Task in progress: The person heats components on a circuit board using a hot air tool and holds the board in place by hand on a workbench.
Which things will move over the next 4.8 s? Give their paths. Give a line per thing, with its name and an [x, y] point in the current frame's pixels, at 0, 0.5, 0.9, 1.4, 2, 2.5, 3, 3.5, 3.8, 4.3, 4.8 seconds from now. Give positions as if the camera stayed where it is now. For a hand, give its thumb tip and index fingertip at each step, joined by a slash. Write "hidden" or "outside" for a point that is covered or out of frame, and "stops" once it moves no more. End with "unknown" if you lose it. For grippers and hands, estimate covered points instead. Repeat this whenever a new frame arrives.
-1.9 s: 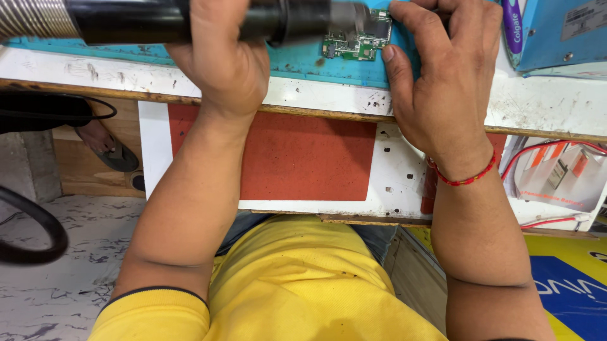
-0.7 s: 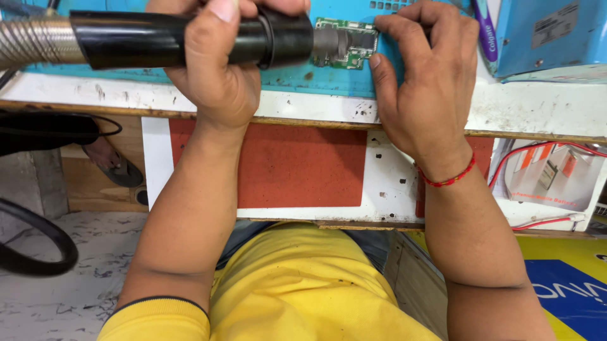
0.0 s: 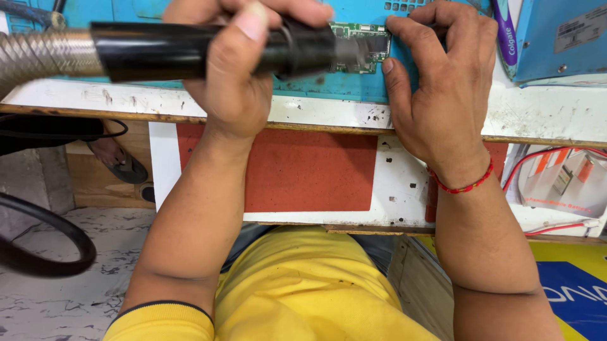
black hot air gun with metal nozzle: [211, 51] [200, 48] [192, 44] [193, 47] [198, 45] [203, 47] [202, 42] [218, 55] [203, 47] [207, 52] [196, 44]
left hand: [247, 19]/[252, 15] [240, 22]/[242, 24] [240, 23]/[231, 21] [235, 21]/[229, 21] [249, 27]/[250, 26] [253, 31]/[255, 27] [245, 20]/[248, 19] [261, 19]/[261, 10] [248, 17]/[246, 11] [247, 24]/[246, 21] [243, 26]/[247, 26]

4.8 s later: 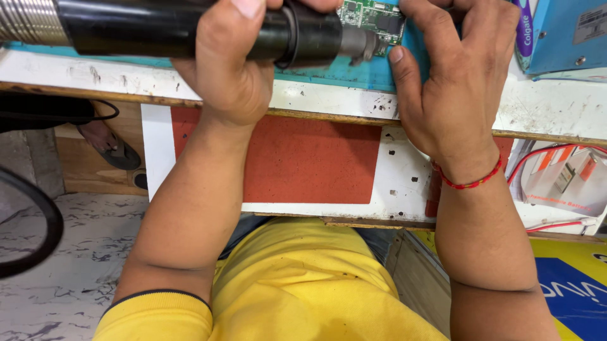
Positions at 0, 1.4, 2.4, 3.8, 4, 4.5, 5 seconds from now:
black hot air gun with metal nozzle: [197, 28] [205, 32] [216, 27] [208, 29] [216, 31] [202, 33] [195, 39]
left hand: [248, 10]/[253, 11] [254, 16]/[243, 8] [260, 13]/[266, 17] [257, 13]/[259, 15] [265, 15]/[257, 14] [260, 15]/[260, 8] [210, 3]/outside

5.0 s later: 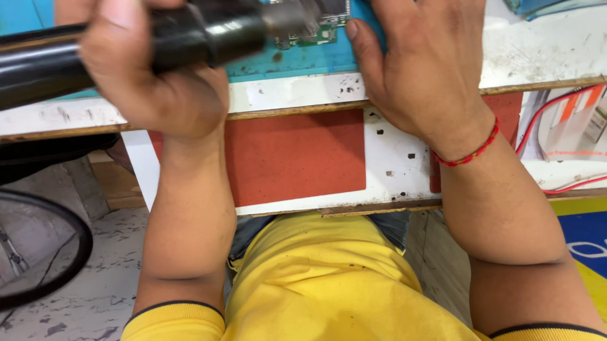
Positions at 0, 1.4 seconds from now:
black hot air gun with metal nozzle: [119, 55] [133, 44]
left hand: [125, 16]/[142, 3] [172, 24]/[175, 17]
right hand: [368, 35]/outside [381, 42]/outside

